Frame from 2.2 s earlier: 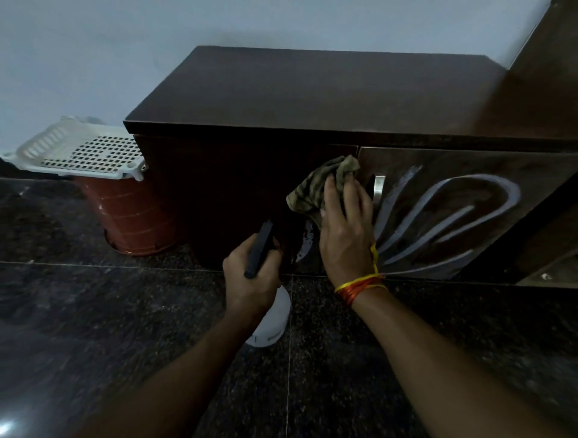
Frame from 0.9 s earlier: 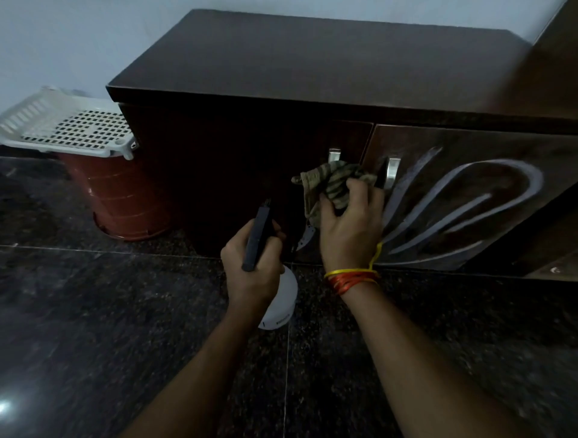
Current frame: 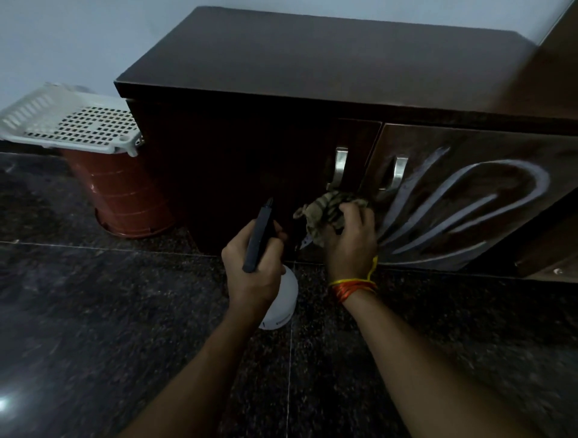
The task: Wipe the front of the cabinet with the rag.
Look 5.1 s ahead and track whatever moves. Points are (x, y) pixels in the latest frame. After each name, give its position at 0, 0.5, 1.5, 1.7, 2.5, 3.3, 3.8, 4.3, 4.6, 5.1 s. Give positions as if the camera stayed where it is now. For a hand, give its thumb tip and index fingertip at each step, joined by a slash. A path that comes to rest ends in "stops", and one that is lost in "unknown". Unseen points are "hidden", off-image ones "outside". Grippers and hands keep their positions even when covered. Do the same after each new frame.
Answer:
green checked rag: (327, 211) (314, 215) (312, 226) (311, 219) (289, 249) (281, 254) (310, 248) (325, 204) (345, 186) (351, 147)
white spray bottle with black nozzle: (277, 285) (268, 284) (256, 284) (258, 283) (246, 284) (241, 286) (249, 282) (268, 274) (274, 270) (287, 273)
left hand: (276, 233)/(283, 237) (263, 234)/(272, 235) (251, 234)/(259, 235) (251, 234)/(260, 235) (239, 237)/(249, 235) (234, 239)/(244, 238) (243, 234)/(253, 231) (258, 222)/(269, 221) (265, 219)/(276, 218) (278, 218)/(289, 219)
right hand: (329, 227)/(338, 210) (315, 225)/(327, 212) (314, 237)/(322, 222) (311, 228)/(325, 217) (296, 253)/(305, 251) (285, 259)/(291, 255) (317, 251)/(324, 248) (340, 204)/(359, 190) (348, 191)/(363, 168) (354, 152)/(374, 124)

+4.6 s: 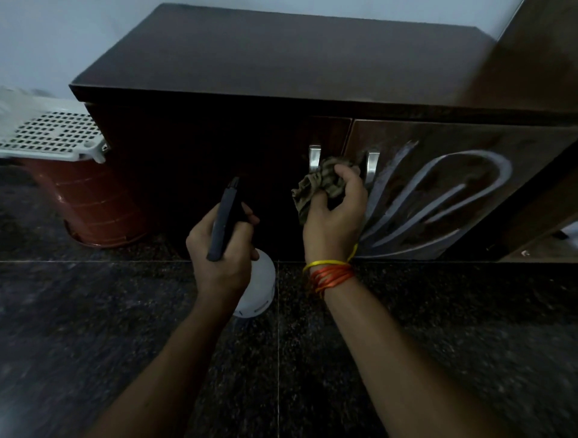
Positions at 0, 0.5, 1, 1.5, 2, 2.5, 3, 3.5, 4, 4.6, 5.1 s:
green checked rag: (321, 183) (324, 145) (326, 135) (328, 130) (371, 138) (449, 181) (531, 213) (534, 223) (529, 245) (511, 248) (453, 180)
white spray bottle with black nozzle: (254, 272) (267, 273) (288, 273) (322, 280) (338, 307) (383, 295) (440, 328) (411, 361) (374, 368) (291, 392) (367, 349)
left hand: (241, 220)/(253, 219) (254, 219)/(266, 219) (271, 217)/(285, 218) (305, 208)/(327, 209) (313, 223)/(329, 230) (374, 206)/(385, 217) (435, 245)/(441, 263) (412, 283)/(419, 306) (431, 321)/(422, 335) (343, 333)/(333, 334) (368, 271)/(374, 290)
right hand: (324, 188)/(337, 164) (326, 149)/(344, 121) (335, 144)/(348, 117) (339, 142)/(340, 110) (388, 151)/(391, 119) (469, 188)/(480, 164) (553, 219)/(570, 198) (552, 228)/(569, 210) (551, 247)/(562, 231) (531, 250)/(541, 232) (471, 188)/(483, 164)

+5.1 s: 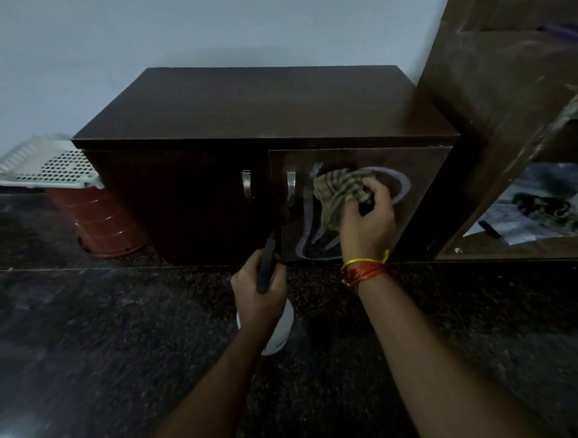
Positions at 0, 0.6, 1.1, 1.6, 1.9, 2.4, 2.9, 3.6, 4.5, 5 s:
green checked rag: (340, 191) (298, 157) (292, 154) (278, 153) (321, 158) (348, 159) (366, 156) (378, 159) (422, 169) (407, 179)
white spray bottle with black nozzle: (271, 316) (271, 287) (263, 290) (260, 291) (263, 282) (274, 273) (297, 265) (304, 267) (310, 269) (301, 269)
left hand: (278, 260)/(279, 273) (266, 237)/(271, 245) (259, 241)/(263, 248) (257, 242)/(260, 251) (260, 230)/(265, 234) (267, 223)/(273, 225) (286, 216)/(296, 217) (297, 220)/(305, 220) (304, 222)/(311, 227) (296, 220)/(303, 224)
right hand: (352, 196)/(361, 178) (298, 173)/(300, 156) (283, 171)/(279, 154) (269, 170)/(265, 158) (323, 170)/(324, 151) (347, 170)/(354, 149) (364, 171)/(370, 148) (380, 171)/(385, 147) (427, 171)/(437, 155) (412, 181)/(421, 170)

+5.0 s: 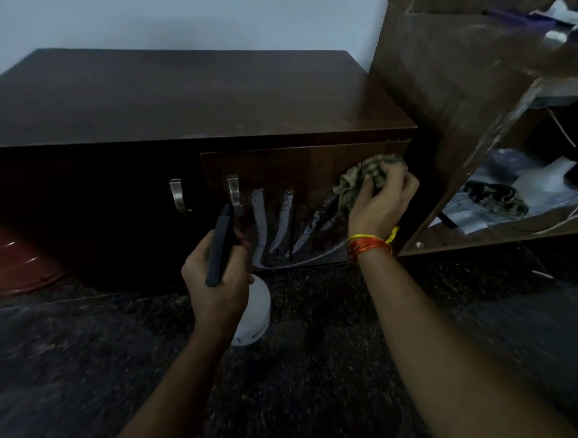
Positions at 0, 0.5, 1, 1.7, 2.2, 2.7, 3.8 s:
green checked rag: (365, 178) (310, 186) (266, 192) (252, 210) (229, 235) (225, 232) (242, 242)
white spray bottle with black nozzle: (248, 302) (228, 308) (220, 306) (200, 315) (181, 318) (171, 317) (180, 314)
left hand: (239, 241)/(248, 244) (220, 247)/(228, 249) (209, 248)/(216, 253) (188, 253)/(195, 256) (169, 257)/(175, 259) (158, 255)/(166, 257) (167, 254)/(177, 258)
right hand: (370, 180)/(379, 167) (310, 190)/(321, 176) (263, 206)/(266, 190) (255, 213)/(257, 201) (232, 229)/(243, 222) (234, 216)/(249, 215) (248, 235)/(265, 226)

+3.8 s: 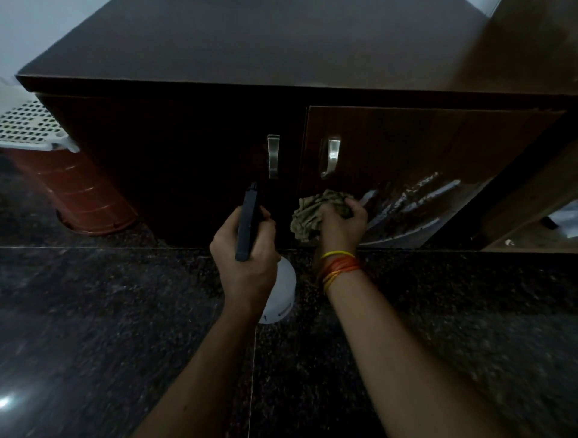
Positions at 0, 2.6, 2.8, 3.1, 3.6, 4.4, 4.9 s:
green checked rag: (316, 213) hidden (351, 216) (360, 204) (396, 202) (433, 192) (466, 191)
white spray bottle with black nozzle: (275, 280) hidden (315, 275) (323, 272) (324, 274) (337, 271) (357, 273)

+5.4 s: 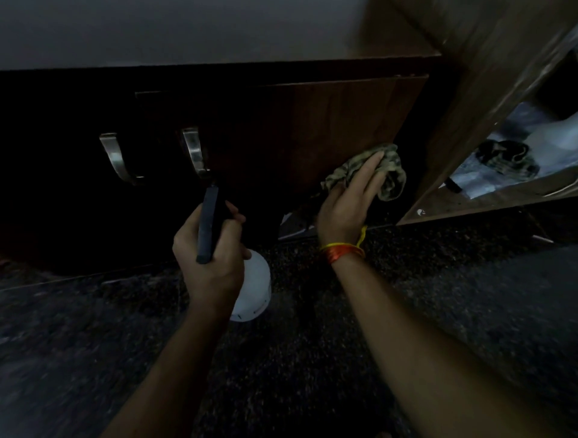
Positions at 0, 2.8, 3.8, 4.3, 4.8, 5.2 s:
green checked rag: (368, 172) (273, 241) (334, 221) (300, 236) (306, 208) (318, 176)
white spray bottle with black nozzle: (247, 275) (222, 280) (252, 277) (242, 277) (230, 276) (235, 274)
left hand: (229, 217)/(240, 218) (203, 230)/(213, 228) (237, 226)/(244, 224) unknown
right hand: (344, 184)/(381, 155) (288, 232)/(298, 237) (337, 218)/(362, 210) (307, 239)/(311, 235) (316, 205)/(325, 199) (317, 172)/(340, 162)

